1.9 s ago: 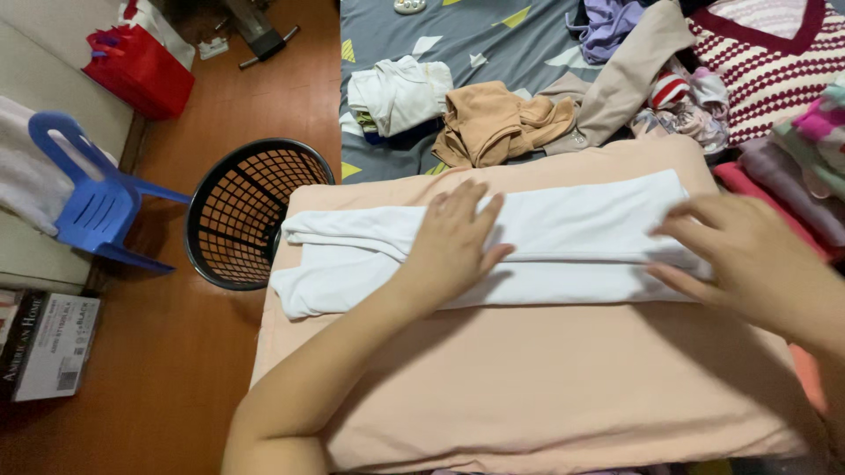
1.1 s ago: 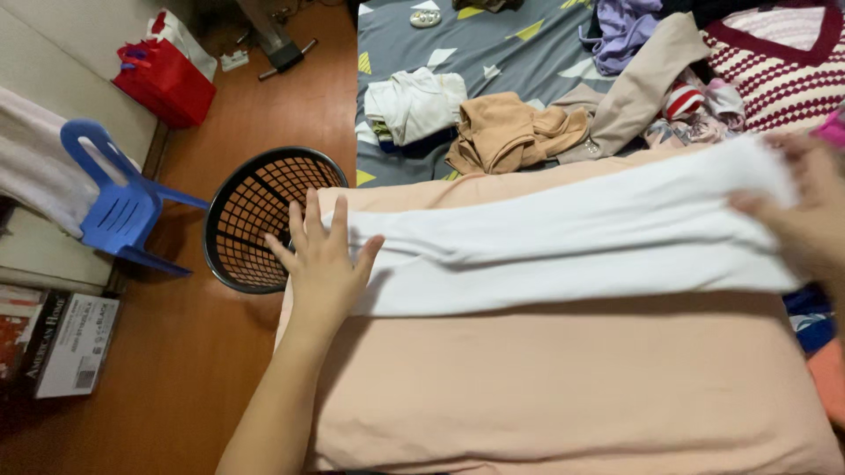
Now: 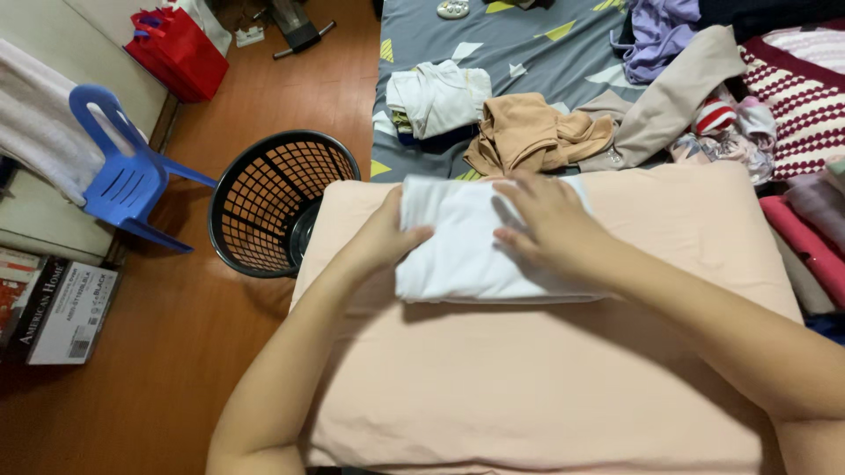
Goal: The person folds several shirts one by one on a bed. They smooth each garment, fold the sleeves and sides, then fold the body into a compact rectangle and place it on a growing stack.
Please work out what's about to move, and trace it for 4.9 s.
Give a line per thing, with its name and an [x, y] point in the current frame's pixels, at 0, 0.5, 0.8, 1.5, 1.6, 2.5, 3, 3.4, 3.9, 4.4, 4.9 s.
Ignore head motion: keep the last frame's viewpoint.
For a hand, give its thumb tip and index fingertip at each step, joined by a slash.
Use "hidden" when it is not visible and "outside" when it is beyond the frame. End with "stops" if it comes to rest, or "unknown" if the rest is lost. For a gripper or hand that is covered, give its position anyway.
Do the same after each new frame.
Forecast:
white shirt: [486, 243] [487, 254] [495, 249] [533, 109] [547, 86] [542, 276] [546, 267] outside outside outside hidden
left hand: [435, 229]/[414, 183] [528, 250]/[503, 200] [450, 250]/[423, 207] [489, 86]/[479, 59] [491, 109]/[473, 88] [520, 222]/[504, 179] [526, 216]/[475, 164] [783, 356]/[775, 276] outside [509, 121]/[489, 83] [466, 156]/[441, 145]
right hand: [502, 238]/[501, 192] [515, 272]/[520, 219] [539, 265]/[578, 197] [618, 68]/[614, 34] [638, 95]/[633, 72] [551, 267]/[583, 211] [570, 238]/[535, 217] outside outside [835, 171]/outside [523, 160]/[525, 155]

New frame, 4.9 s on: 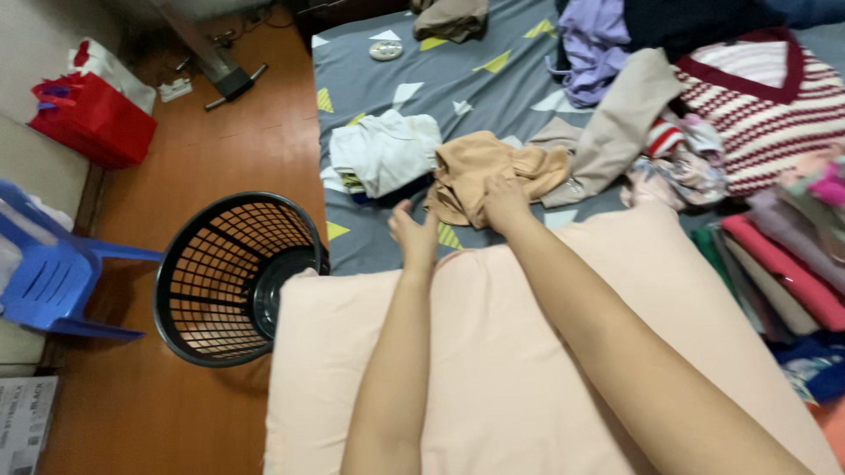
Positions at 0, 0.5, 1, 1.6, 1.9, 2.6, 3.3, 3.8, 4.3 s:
tan T-shirt: [491, 175] [487, 180] [490, 203] [469, 247] [461, 294] [377, 251] [362, 315] [408, 180] [525, 384]
left hand: [432, 211]/[404, 202] [466, 216]/[427, 189] [389, 227]/[400, 193] [423, 206]/[421, 184] [415, 239]/[417, 210] [99, 306]/[84, 285] [420, 276]/[416, 265] [186, 176]/[205, 167] outside/[280, 455]
right hand: [489, 205]/[490, 200] [456, 198]/[452, 198] [575, 140]/[562, 131] [491, 266]/[478, 192] [450, 255]/[450, 215] [623, 158]/[613, 133] [489, 257]/[504, 241] [648, 53]/[640, 40] [753, 107]/[744, 66]

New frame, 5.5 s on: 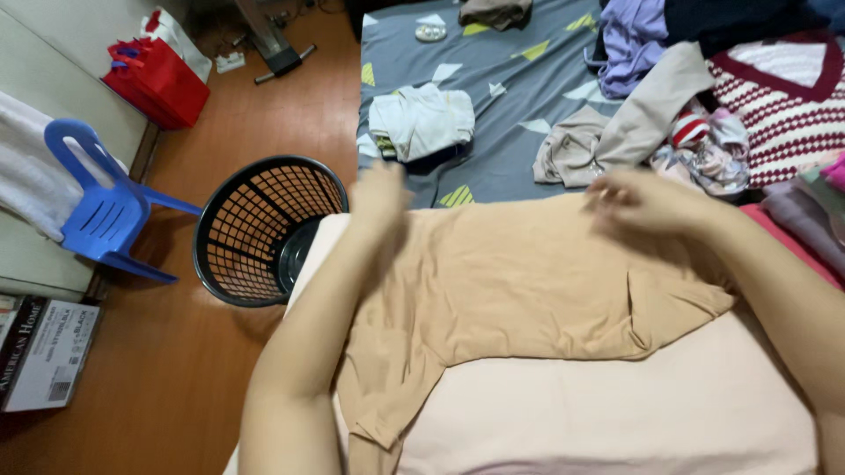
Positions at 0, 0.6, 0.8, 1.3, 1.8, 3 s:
left hand: [404, 196]/[393, 176] [357, 284]/[333, 258] [326, 269]/[318, 250] [353, 206]/[330, 198] [338, 204]/[335, 210] [386, 257]/[362, 213]
right hand: [601, 217]/[592, 197] [674, 327]/[636, 303] [542, 266]/[536, 219] [553, 237]/[566, 202] [653, 160]/[662, 153] [606, 273]/[617, 231]

